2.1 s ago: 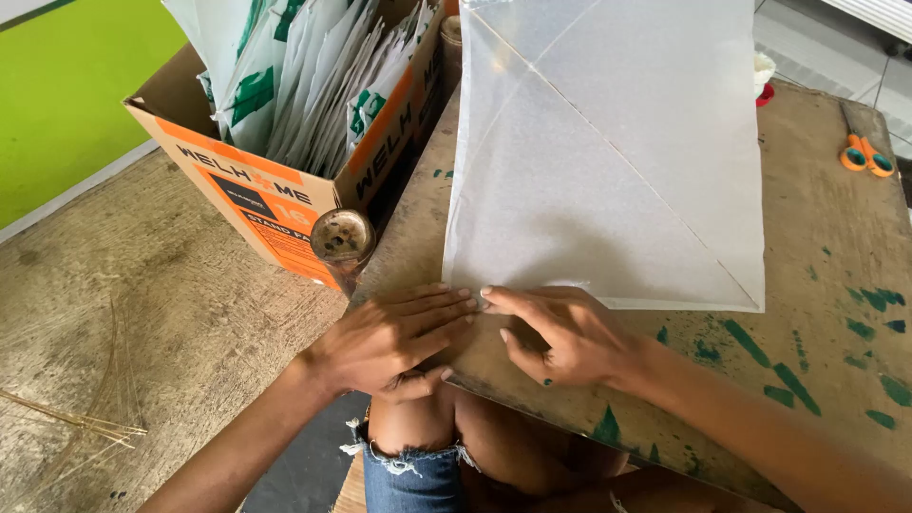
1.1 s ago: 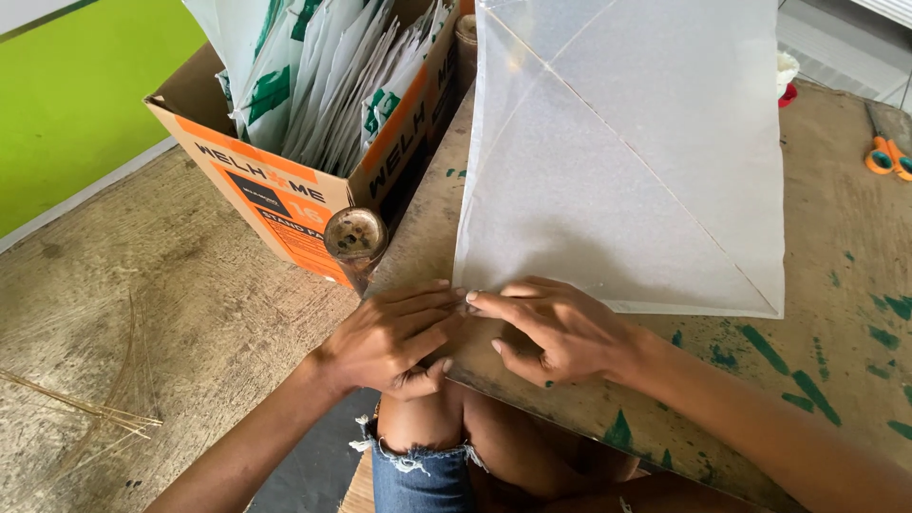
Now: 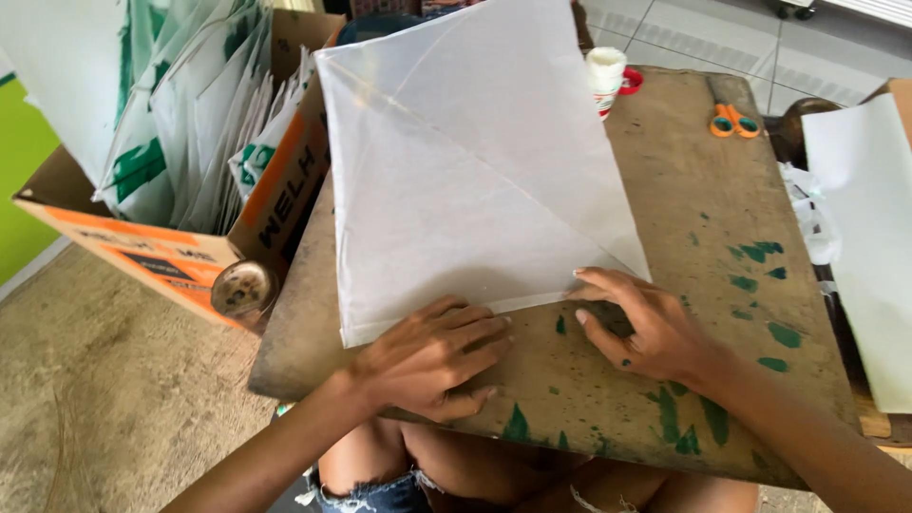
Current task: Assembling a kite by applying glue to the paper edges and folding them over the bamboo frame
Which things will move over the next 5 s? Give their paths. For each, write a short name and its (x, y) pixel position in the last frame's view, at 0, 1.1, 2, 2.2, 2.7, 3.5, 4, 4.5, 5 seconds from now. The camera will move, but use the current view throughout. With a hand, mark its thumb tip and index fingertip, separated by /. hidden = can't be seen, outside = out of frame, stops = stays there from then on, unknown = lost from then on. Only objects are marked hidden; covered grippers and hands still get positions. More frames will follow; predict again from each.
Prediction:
white paper kite with bamboo frame: (477, 171) (481, 202) (522, 182) (539, 177) (548, 182) (556, 179) (597, 188) (559, 175) (588, 163)
left hand: (496, 388)/(509, 342) (494, 24)/(479, 7) outside outside outside outside outside outside outside
right hand: (585, 318)/(581, 271) (633, 224)/(662, 185) (696, 141)/(720, 104) (701, 62)/(758, 1) (708, 43)/outside (737, 39)/(732, 12) (843, 37)/outside outside outside

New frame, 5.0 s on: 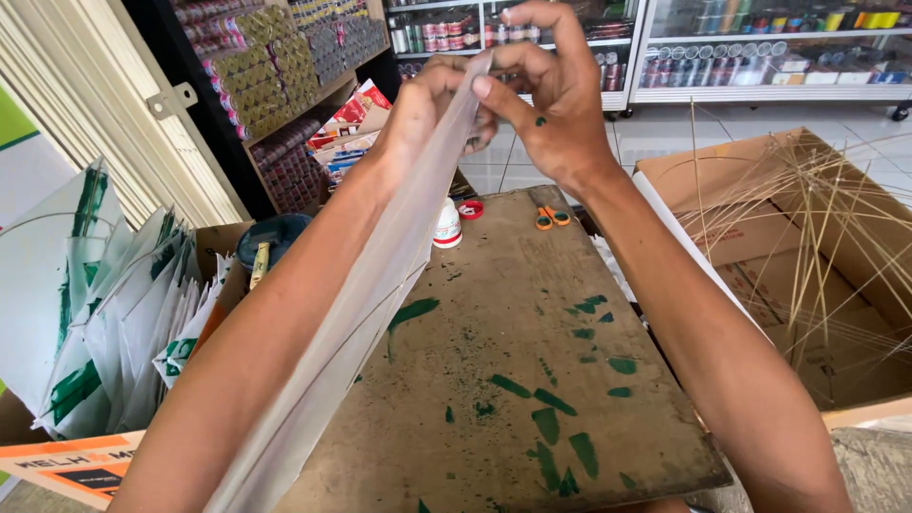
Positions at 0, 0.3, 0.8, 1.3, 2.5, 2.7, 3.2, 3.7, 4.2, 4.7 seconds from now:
white paper kite with bamboo frame: (368, 299) (330, 318) (312, 332) (342, 350) (478, 414) (488, 412) (497, 404) (489, 400) (474, 395) (472, 393)
left hand: (466, 80)/(488, 86) (390, 43)/(420, 61) (356, 194)/(356, 202) (385, 198)/(357, 200) (547, 312)/(553, 306) (539, 273)/(548, 268) (493, 277)/(489, 266) (497, 272)/(496, 264) (514, 268)/(511, 261) (504, 258)/(505, 246)
right hand: (473, 82)/(507, 27) (477, 67)/outside (512, 78)/(559, 24) (560, 111)/(586, 58) (588, 342)/(576, 297) (605, 364)/(592, 313) (614, 364)/(604, 316) (578, 341)/(573, 304) (563, 340)/(561, 308) (546, 316)/(552, 287)

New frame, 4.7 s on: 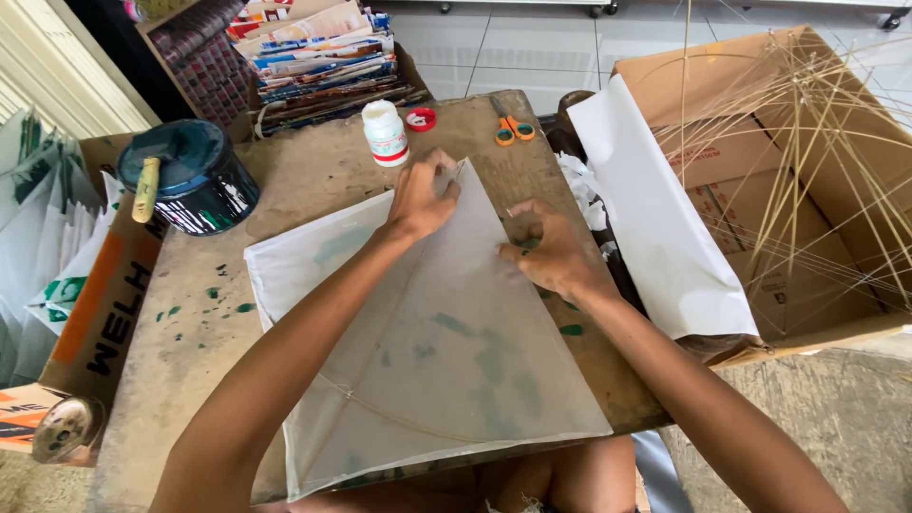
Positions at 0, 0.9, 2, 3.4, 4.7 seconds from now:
white paper kite with bamboo frame: (413, 335) (414, 320) (399, 306) (380, 305) (389, 309)
left hand: (452, 183)/(454, 168) (469, 144)/(471, 137) (464, 149)/(472, 141) stops
right hand: (497, 252)/(505, 218) (493, 243)/(504, 210) (478, 249)/(494, 211) (477, 247)/(496, 214) (488, 247)/(508, 219)

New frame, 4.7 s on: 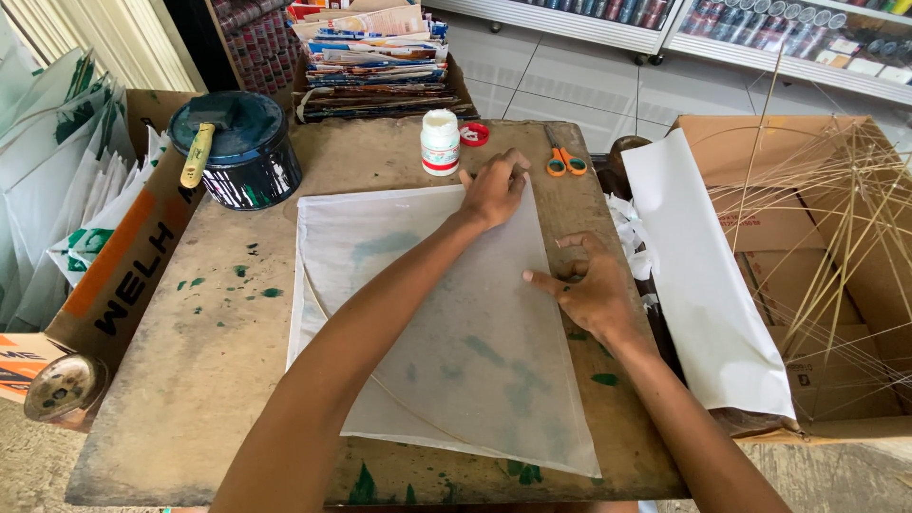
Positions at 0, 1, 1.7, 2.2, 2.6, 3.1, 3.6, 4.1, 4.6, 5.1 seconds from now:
small white glue jar with red label: (440, 144) (440, 144) (439, 137) (472, 172) (470, 183) stops
left hand: (521, 176)/(526, 168) (468, 151)/(444, 145) (459, 156)/(423, 135) (487, 193)/(466, 165) (481, 205)/(458, 175) (474, 206)/(457, 162) (477, 212)/(463, 171) (477, 211)/(463, 168) (478, 211)/(465, 172) (467, 206)/(466, 166)
right hand: (533, 274)/(556, 249) (546, 241)/(566, 223) (455, 288)/(480, 230) (459, 290)/(477, 236) (460, 290)/(477, 234) (503, 246)/(519, 216) (493, 264)/(503, 226) (491, 265)/(498, 229) (493, 243)/(504, 195) (449, 207)/(463, 181)

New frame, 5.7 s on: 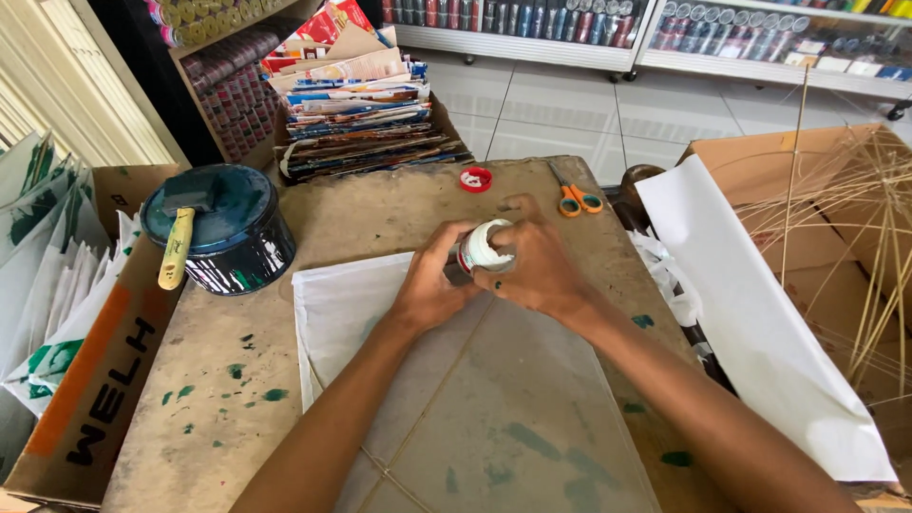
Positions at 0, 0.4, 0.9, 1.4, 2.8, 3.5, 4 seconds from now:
right hand: (469, 272)/(489, 257) (477, 275)/(480, 248) (477, 278)/(481, 250) (486, 277)/(480, 252) (483, 276)/(483, 254) (472, 282)/(487, 257) (467, 279)/(492, 266)

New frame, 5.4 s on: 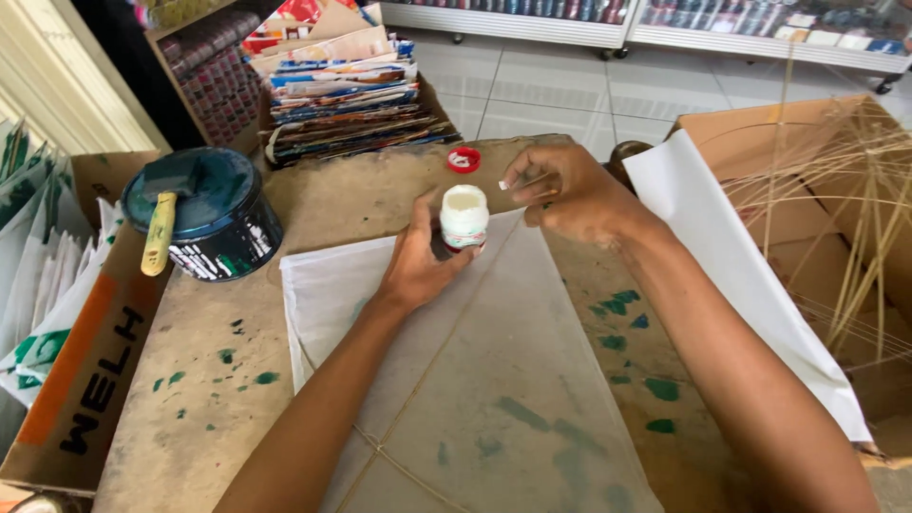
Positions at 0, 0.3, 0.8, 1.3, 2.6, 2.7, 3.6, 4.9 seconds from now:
left hand: (479, 253)/(442, 192) (487, 276)/(486, 237) (537, 283)/(537, 240) (538, 282)/(539, 243) (531, 291)/(534, 254) stops
right hand: (526, 219)/(508, 186) (562, 235)/(545, 212) (556, 224)/(534, 204) (553, 229)/(532, 208) (550, 236)/(531, 219) (550, 237)/(533, 219) (566, 231)/(542, 204) (551, 246)/(528, 223)

